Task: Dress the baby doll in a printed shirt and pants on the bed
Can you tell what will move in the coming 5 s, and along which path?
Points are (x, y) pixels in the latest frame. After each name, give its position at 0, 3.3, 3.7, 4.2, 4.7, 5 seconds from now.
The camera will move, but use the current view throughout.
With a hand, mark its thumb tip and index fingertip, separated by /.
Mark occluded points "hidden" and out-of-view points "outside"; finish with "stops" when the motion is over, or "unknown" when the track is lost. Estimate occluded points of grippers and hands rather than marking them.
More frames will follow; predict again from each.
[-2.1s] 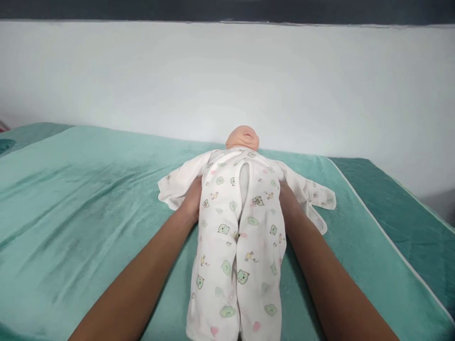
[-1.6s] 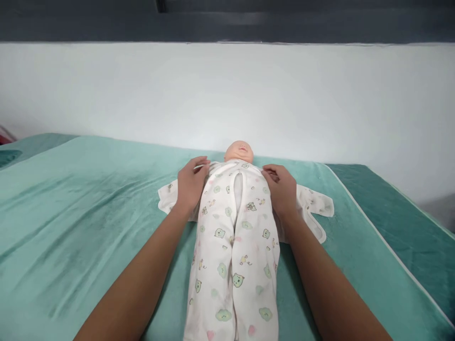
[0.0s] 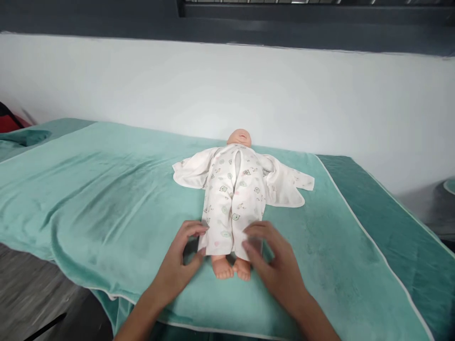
white printed baby pants: (233, 203) (231, 214) (231, 214) (237, 209) stops
left hand: (204, 243)/(208, 229) (185, 258)/(190, 260) (219, 188)/(223, 177) (222, 185)/(224, 181) (212, 201)/(211, 207) (206, 192)/(211, 197)
right hand: (249, 238)/(248, 234) (254, 199)/(249, 201) (254, 203)/(249, 204) (252, 201)/(247, 201) (264, 211)/(252, 214) (263, 209)/(260, 219)

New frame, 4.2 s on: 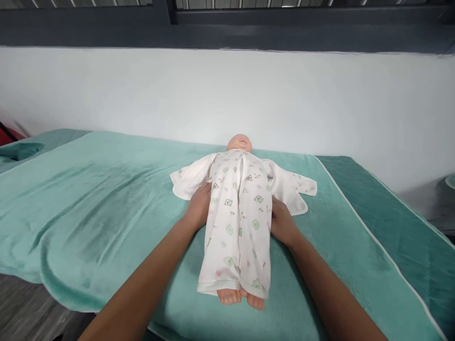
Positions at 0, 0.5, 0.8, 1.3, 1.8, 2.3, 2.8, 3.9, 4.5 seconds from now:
white printed baby shirt: (240, 170) (241, 175) (241, 174) (241, 175) (240, 175) (240, 175) (240, 179) (237, 178) (235, 179)
left hand: (221, 194)/(224, 190) (211, 211)/(211, 218) (205, 203)/(210, 207) (211, 201)/(199, 214) (202, 203)/(199, 218) (199, 200)/(200, 214) (184, 193)/(175, 188) (184, 190)/(183, 200) (182, 189)/(180, 203)
right hand: (254, 210)/(248, 211) (266, 220)/(254, 224) (265, 218)/(263, 229) (263, 215)/(263, 222) (266, 214)/(262, 220) (264, 213)/(263, 221) (299, 199)/(308, 200) (258, 212)/(255, 208) (244, 161)/(242, 155)

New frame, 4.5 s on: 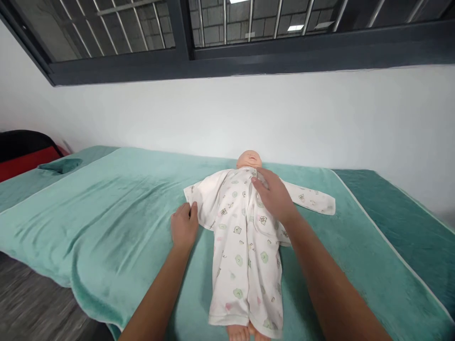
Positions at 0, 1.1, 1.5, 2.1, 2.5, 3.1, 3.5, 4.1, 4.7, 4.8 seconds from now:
left hand: (195, 204)/(192, 218) (241, 220)/(248, 220) (225, 209)/(226, 221) (250, 169)/(253, 172) (252, 166)/(251, 168) (254, 164)/(254, 166) (255, 165)/(252, 166) (250, 171)/(251, 166) (248, 171)/(250, 176) (248, 173)/(251, 178)
right hand: (254, 179)/(253, 172) (240, 178)/(244, 177) (263, 169)/(259, 165) (257, 172)/(258, 176) (254, 164)/(253, 168) (257, 165)/(254, 167) (252, 170)/(252, 168) (252, 173)/(250, 166) (252, 178)/(261, 184) (253, 184)/(261, 187)

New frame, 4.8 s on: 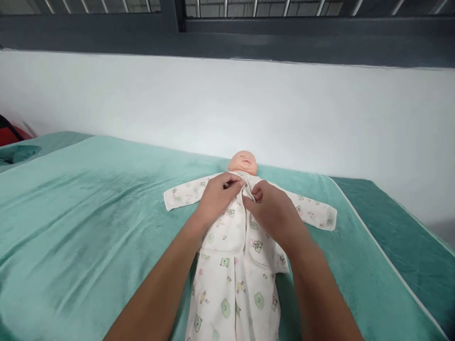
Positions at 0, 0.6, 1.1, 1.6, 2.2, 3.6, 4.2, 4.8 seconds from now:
left hand: (243, 182)/(245, 187) (249, 192)/(246, 192) (251, 186)/(250, 188) (251, 189)/(248, 189) (244, 189)/(249, 182) (242, 185)/(251, 178) (242, 185)/(250, 175) (240, 183)/(246, 180)
right hand: (248, 195)/(257, 200) (256, 187)/(254, 192) (255, 189)/(252, 188) (246, 195)/(249, 190) (249, 193)/(250, 186) unknown

